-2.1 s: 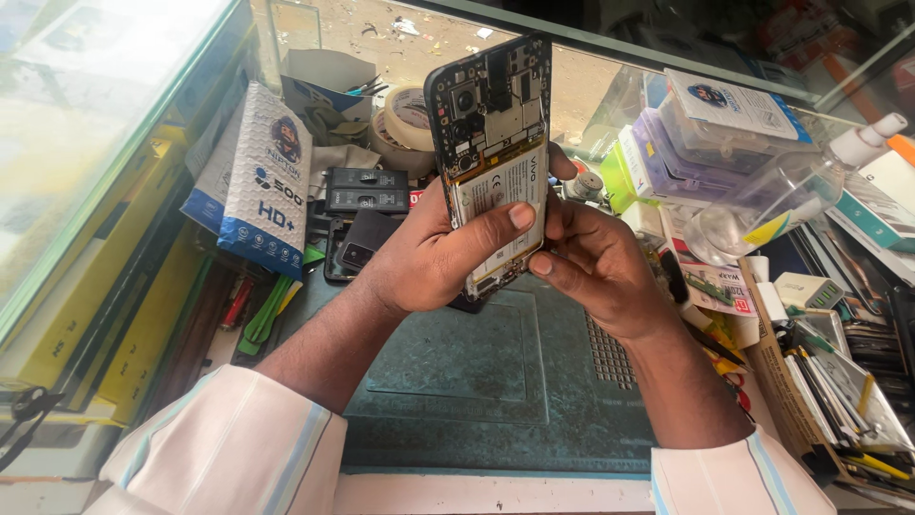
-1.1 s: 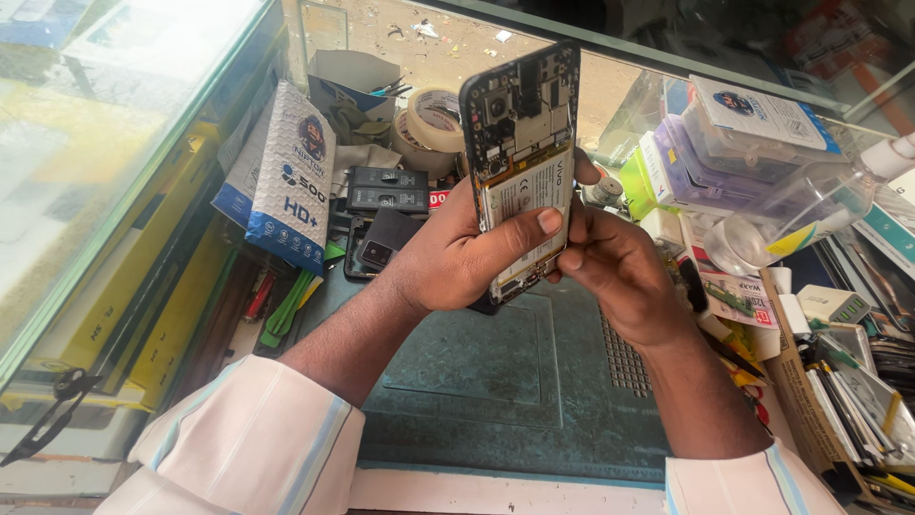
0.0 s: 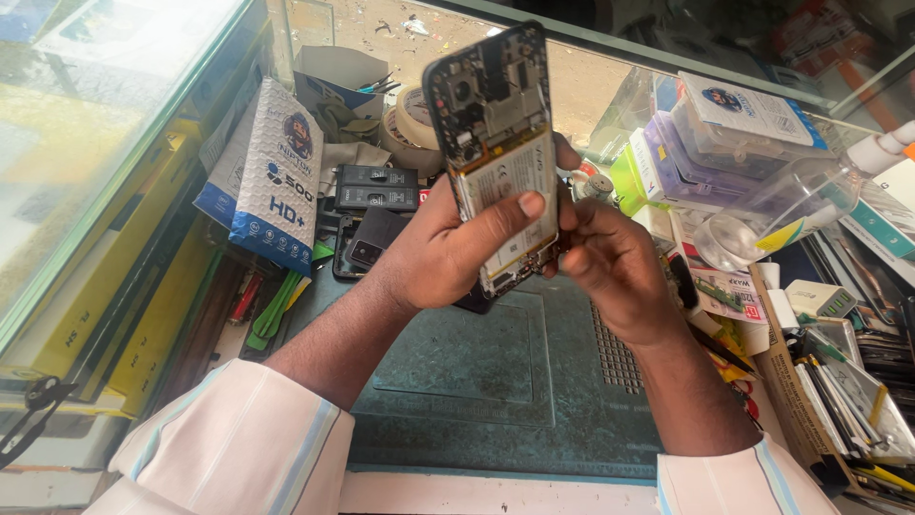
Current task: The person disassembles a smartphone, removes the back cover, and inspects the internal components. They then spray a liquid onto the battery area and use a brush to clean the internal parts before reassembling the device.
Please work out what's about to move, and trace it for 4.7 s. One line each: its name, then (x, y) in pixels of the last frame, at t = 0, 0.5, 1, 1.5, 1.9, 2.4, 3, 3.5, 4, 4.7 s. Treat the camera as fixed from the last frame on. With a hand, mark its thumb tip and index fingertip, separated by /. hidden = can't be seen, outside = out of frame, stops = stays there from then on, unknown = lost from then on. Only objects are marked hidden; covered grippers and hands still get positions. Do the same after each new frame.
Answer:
opened black Vivo smartphone: (496, 160) (477, 153) (478, 161) (484, 144) (455, 128) (445, 135) (466, 157) (467, 154) (463, 149) (470, 156)
purple toothbrush: hidden hidden hidden hidden (688, 371) (688, 371) (694, 252) (642, 225) (682, 233) (654, 236)
left hand: (531, 203)/(563, 158) (522, 185)/(555, 144) (532, 207)/(554, 157) (535, 196)/(551, 155) (509, 171)/(525, 139) (480, 157)/(507, 138) (499, 188)/(533, 154) (498, 191)/(534, 150) (490, 176)/(531, 150) (487, 168)/(538, 160)
right hand: (566, 259)/(551, 228) (579, 242)/(561, 236) (587, 241)/(565, 217) (586, 242)/(574, 233) (794, 222)/(795, 223) (688, 367)/(696, 338) (671, 273)/(679, 250) (566, 226)/(570, 222) (676, 221)/(611, 210) (617, 234)/(635, 245)

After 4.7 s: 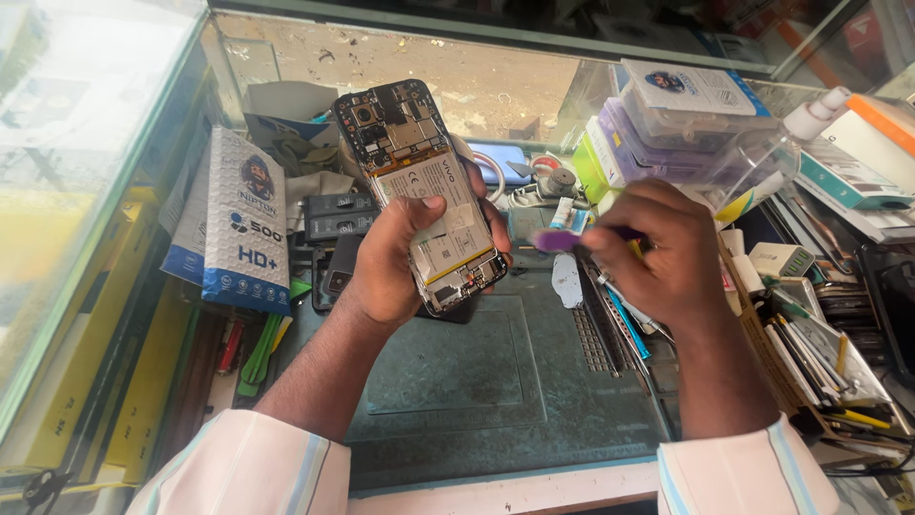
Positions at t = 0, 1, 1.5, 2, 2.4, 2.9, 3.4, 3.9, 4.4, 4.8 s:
purple toothbrush: (608, 237) (585, 258) (569, 282) (567, 272) (573, 280) (576, 278) (572, 282) (569, 266) (577, 267) (569, 276)
left hand: (437, 203)/(486, 184) (443, 211)/(488, 194) (443, 205)/(486, 194) (444, 211)/(490, 196) (443, 210)/(488, 194) (450, 215)/(490, 200) stops
right hand: (572, 242)/(592, 247) (559, 254)/(583, 253) (543, 278)/(565, 270) (544, 275)/(564, 271) (542, 284)/(561, 279) stops

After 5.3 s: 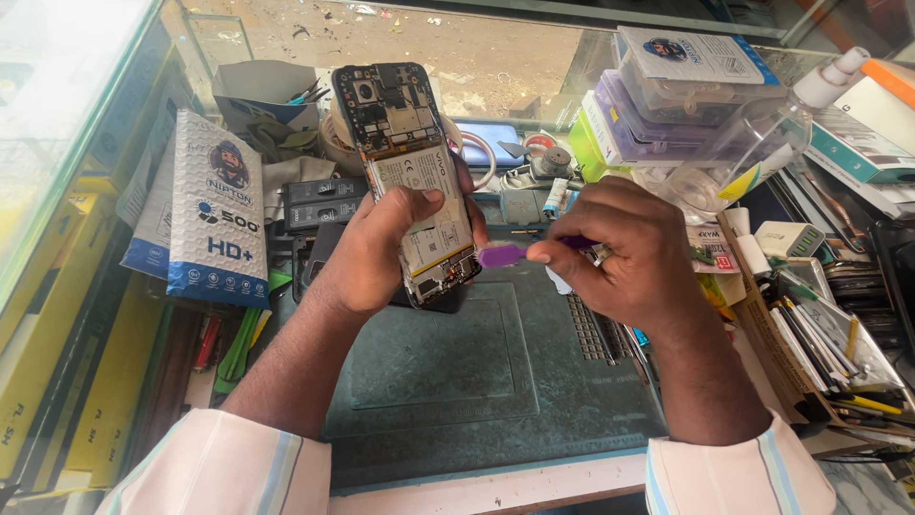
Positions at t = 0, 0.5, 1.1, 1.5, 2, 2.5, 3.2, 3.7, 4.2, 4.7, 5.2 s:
purple toothbrush: (562, 246) (556, 259) (601, 247) (566, 253) (560, 259) (555, 270) (558, 259) (563, 256) (559, 263) (557, 259) (554, 256)
left hand: (427, 197)/(470, 181) (426, 196)/(465, 183) (423, 196)/(469, 175) (425, 210)/(476, 179) (436, 218)/(477, 185) (438, 225)/(478, 181) (447, 234)/(480, 182) (445, 236)/(482, 180) (448, 240)/(486, 185) (439, 229)/(482, 178) (461, 245)/(492, 191)
right hand: (526, 253)/(559, 245) (520, 267)/(549, 258) (570, 278)/(550, 259) (512, 259)/(493, 264) (509, 267)/(491, 260) (505, 271)/(492, 265) (510, 265)/(494, 260) (517, 261)/(494, 260) (507, 269)/(498, 267) (504, 263)/(488, 265) (501, 275)/(502, 267)

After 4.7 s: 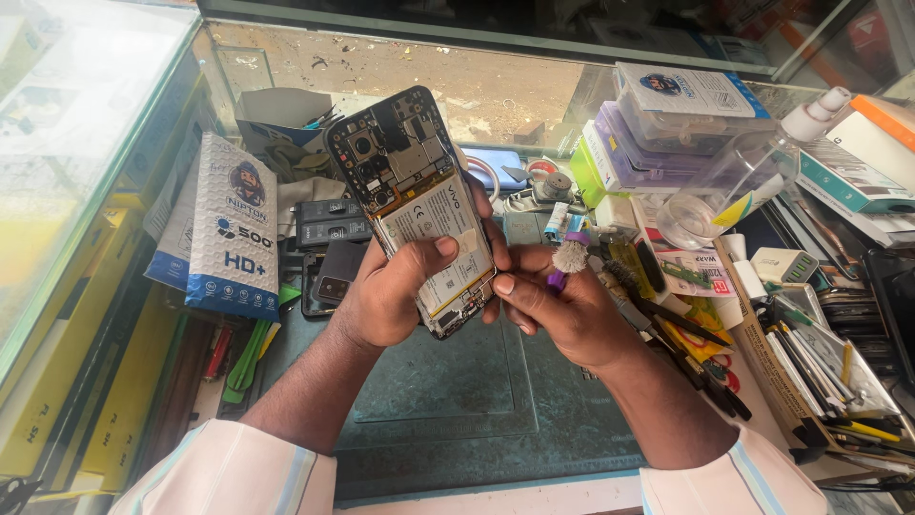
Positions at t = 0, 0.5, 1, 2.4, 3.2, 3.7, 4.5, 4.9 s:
opened black Vivo smartphone: (415, 206) (426, 213) (424, 208) (520, 294) (409, 217) (406, 217) (414, 219) (418, 222)
purple toothbrush: (556, 279) (554, 276) (587, 252) hidden (558, 268) (559, 279) (547, 297) (555, 291)
left hand: (445, 248)/(486, 202) (465, 264)/(495, 213) (464, 259)/(491, 210) (545, 324)/(600, 315) (423, 237)/(467, 207) (426, 235)/(469, 207) (437, 244)/(477, 208) (441, 247)/(480, 212)
right hand: (506, 282)/(491, 284) (502, 294)/(504, 286) (534, 263)/(524, 250) (573, 262)/(572, 239) (539, 279)/(545, 282) (537, 288)/(548, 284) (531, 312)/(541, 304) (536, 306)/(546, 301)

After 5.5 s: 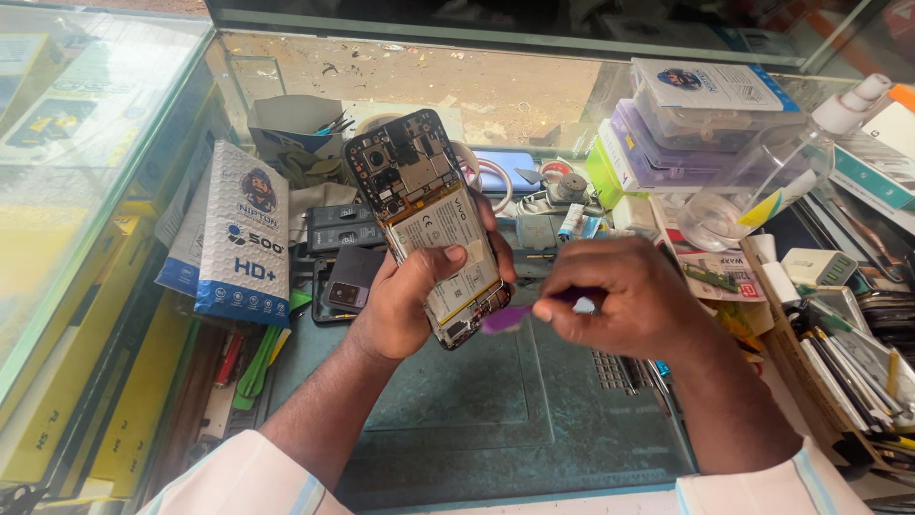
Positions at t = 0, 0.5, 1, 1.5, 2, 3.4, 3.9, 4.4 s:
opened black Vivo smartphone: (427, 225) (431, 228) (427, 223) (427, 223) (422, 224) (440, 223) (477, 253) (514, 285)
purple toothbrush: (565, 300) (561, 303) (567, 290) (562, 305) (578, 277) (626, 267) (631, 228) (631, 228)
left hand: (452, 254)/(492, 218) (457, 256)/(498, 220) (456, 256)/(496, 218) (454, 254)/(494, 214) (454, 255)/(489, 214) (477, 264)/(490, 232) (503, 294)/(525, 261) (515, 341)/(540, 312)
right hand: (549, 310)/(559, 304) (542, 309)/(555, 303) (545, 305)/(556, 300) (549, 323)/(557, 317) (558, 291)/(568, 286) (620, 256)/(633, 227) (558, 248)/(555, 222) (558, 274)/(538, 248)

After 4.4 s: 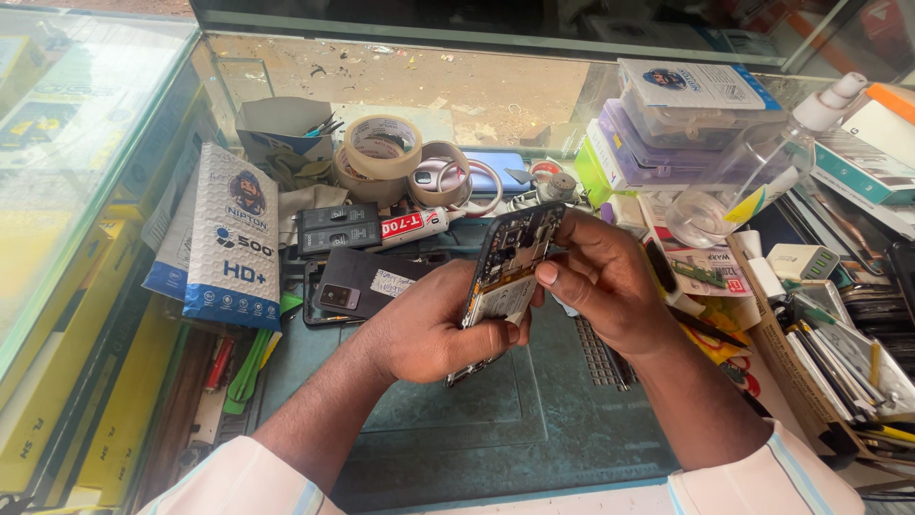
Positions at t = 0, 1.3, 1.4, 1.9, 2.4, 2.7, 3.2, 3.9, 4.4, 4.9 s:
opened black Vivo smartphone: (505, 283) (513, 287) (513, 288) (483, 254) (451, 235) (484, 223) (484, 230) (494, 243) stops
left hand: (506, 339)/(530, 310) (506, 342)/(534, 311) (508, 342)/(532, 312) (519, 281)/(511, 266) (515, 239)/(466, 204) (521, 269)/(500, 210) (512, 271)/(499, 210) (523, 290)/(503, 232) (530, 291)/(492, 232) (530, 291)/(485, 229)
right hand: (547, 272)/(528, 247) (546, 275)/(532, 261) (546, 277)/(532, 262) (524, 254)/(511, 215) (468, 340)/(480, 212) (497, 321)/(494, 207) (505, 337)/(492, 218) (541, 269)/(526, 242) (534, 268)/(528, 257) (534, 266)/(529, 255)

